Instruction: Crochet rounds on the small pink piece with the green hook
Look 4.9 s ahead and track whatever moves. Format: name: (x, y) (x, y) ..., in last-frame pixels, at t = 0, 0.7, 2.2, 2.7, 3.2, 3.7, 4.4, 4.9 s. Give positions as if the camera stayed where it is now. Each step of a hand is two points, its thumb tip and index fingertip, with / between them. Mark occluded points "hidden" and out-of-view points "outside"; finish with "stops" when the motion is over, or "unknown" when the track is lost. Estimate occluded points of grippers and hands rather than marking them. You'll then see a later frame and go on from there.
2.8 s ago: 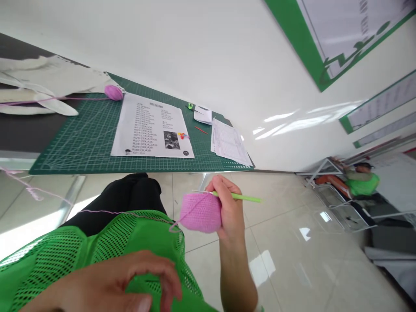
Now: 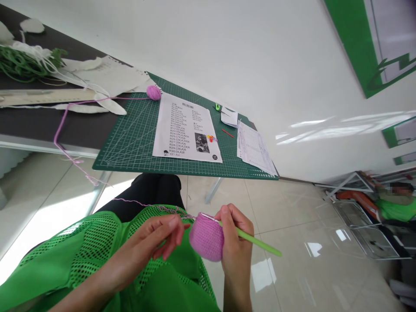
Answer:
small pink crochet piece: (207, 237) (200, 239) (205, 244) (201, 240) (209, 253) (210, 256) (215, 269) (216, 283)
green crochet hook: (242, 234) (238, 243) (240, 275) (233, 272) (251, 275) (255, 276) (263, 285) (282, 287)
left hand: (180, 213)/(177, 240) (187, 221)/(192, 223) (218, 233)/(213, 197) (206, 234)/(199, 197) (211, 244)/(213, 205) (211, 244)/(215, 205) (216, 257)/(223, 211) (222, 258)/(230, 216)
right hand: (222, 205)/(216, 231) (217, 209)/(211, 234) (218, 228)/(207, 236) (221, 231)/(207, 239) (220, 236)/(210, 251) (222, 236)/(216, 257) (230, 241)/(219, 265) (238, 259)/(221, 279)

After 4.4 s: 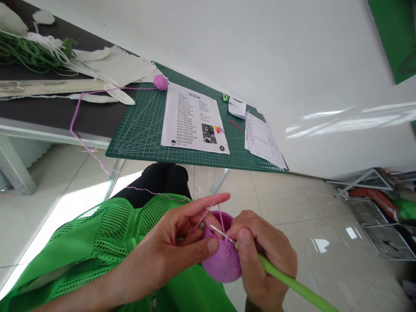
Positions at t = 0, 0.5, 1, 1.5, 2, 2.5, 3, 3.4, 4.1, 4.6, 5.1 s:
small pink crochet piece: (222, 251) (223, 263) (223, 265) (217, 231) (214, 219) (225, 252) (228, 265) (236, 264) (229, 243) (233, 238) (230, 220)
green crochet hook: (270, 269) (291, 272) (290, 285) (251, 270) (240, 265) (272, 282) (289, 287) (285, 283) (264, 269) (274, 254) (251, 263)
left hand: (223, 240)/(230, 198) (230, 241)/(237, 202) (228, 243)/(232, 204) (223, 228)/(225, 197) (228, 222)/(218, 192) (234, 226)/(231, 196) (234, 230)/(233, 204) (242, 242)/(244, 208) (239, 230)/(230, 194) (241, 223)/(232, 189) (245, 230)/(228, 189)
right hand: (237, 227)/(226, 248) (246, 242)/(228, 260) (247, 246)/(227, 265) (226, 230)/(225, 254) (234, 242)/(222, 233) (252, 250)/(235, 250) (264, 249)/(245, 268) (268, 251)/(245, 260) (246, 231)/(242, 253) (255, 221)/(245, 241) (244, 229)/(235, 236)

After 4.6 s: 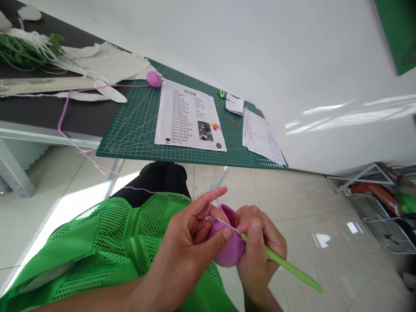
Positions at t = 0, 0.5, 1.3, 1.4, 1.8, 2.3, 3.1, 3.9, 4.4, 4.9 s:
small pink crochet piece: (228, 238) (225, 219) (236, 260) (236, 264) (233, 274) (234, 274) (241, 278) (238, 253) (243, 242) (254, 236)
green crochet hook: (269, 254) (245, 264) (280, 290) (282, 290) (294, 287) (299, 288) (301, 273) (274, 285) (282, 284) (306, 278)
left hand: (235, 223)/(227, 187) (239, 230)/(224, 187) (244, 246)/(239, 203) (245, 248)/(241, 205) (246, 248)/(242, 206) (249, 252)/(245, 214) (256, 261)/(254, 223) (249, 255)/(231, 181) (238, 212)/(240, 196) (240, 222)/(243, 193)
right hand: (250, 220)/(239, 241) (239, 229)/(229, 236) (254, 262)/(240, 259) (258, 255)/(243, 262) (247, 268)/(255, 268) (254, 257)/(263, 279) (278, 276)/(277, 283) (257, 256)/(242, 249) (275, 254)/(252, 244) (276, 234)/(260, 239)

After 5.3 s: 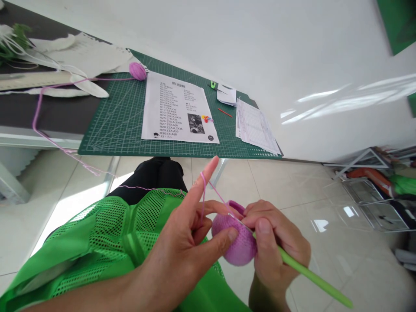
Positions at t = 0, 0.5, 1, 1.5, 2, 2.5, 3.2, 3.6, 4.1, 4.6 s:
small pink crochet piece: (235, 236) (233, 243) (230, 244) (227, 247) (228, 254) (225, 261) (223, 296) (221, 298) (212, 251) (203, 228)
green crochet hook: (288, 260) (283, 264) (270, 271) (270, 276) (277, 278) (274, 286) outside (287, 311) (260, 306) (230, 276)
left hand: (242, 231)/(218, 159) (239, 246)/(217, 164) (241, 247)/(213, 167) (238, 248)/(212, 169) (235, 243)/(223, 173) (240, 246)/(221, 172) (236, 268)/(224, 184) (233, 269)/(224, 184) (226, 245)/(216, 177) (226, 236)/(201, 173)
right hand: (254, 219)/(240, 232) (247, 225)/(235, 230) (246, 228)/(235, 241) (249, 231)/(233, 240) (245, 237)/(236, 246) (246, 243)/(230, 245) (260, 266)/(235, 282) unknown

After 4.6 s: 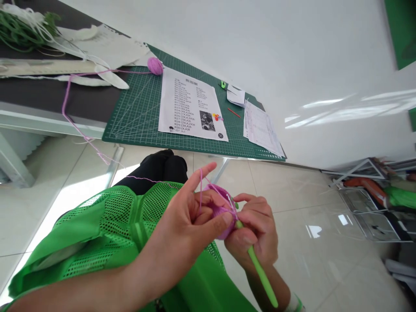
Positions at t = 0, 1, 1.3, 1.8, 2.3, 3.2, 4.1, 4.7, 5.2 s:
small pink crochet piece: (221, 213) (234, 242) (232, 246) (229, 222) (230, 219) (233, 229) (240, 261) (239, 237) (232, 226)
green crochet hook: (251, 252) (295, 269) (281, 257) (269, 252) (270, 246) (276, 265) (333, 283) (281, 262) (282, 263)
left hand: (244, 221)/(215, 167) (248, 227)/(230, 175) (246, 233)/(231, 177) (243, 228)/(224, 165) (251, 224)/(222, 164) (256, 230)/(231, 174) (261, 251)/(250, 194) (263, 237)/(242, 185) (230, 193)/(235, 181)
right hand: (244, 235)/(231, 223) (276, 237)/(255, 248) (252, 224)/(242, 232) (246, 210)/(245, 238) (262, 218)/(244, 226) (259, 241)/(250, 241) (308, 245)/(291, 274) (271, 243)/(246, 227) (286, 244)/(250, 225)

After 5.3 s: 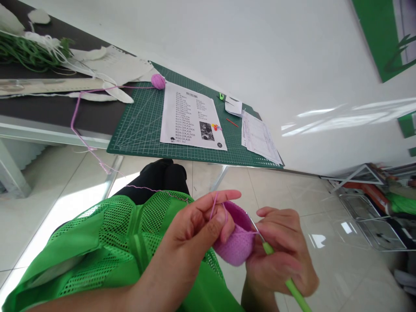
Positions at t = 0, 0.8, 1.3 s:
green crochet hook: (281, 270) (290, 249) (292, 258)
left hand: (235, 209)/(241, 199) (237, 221)/(224, 165) (246, 233)/(225, 168)
right hand: (289, 266)/(253, 234) (257, 212)/(243, 232) (254, 219)/(241, 238)

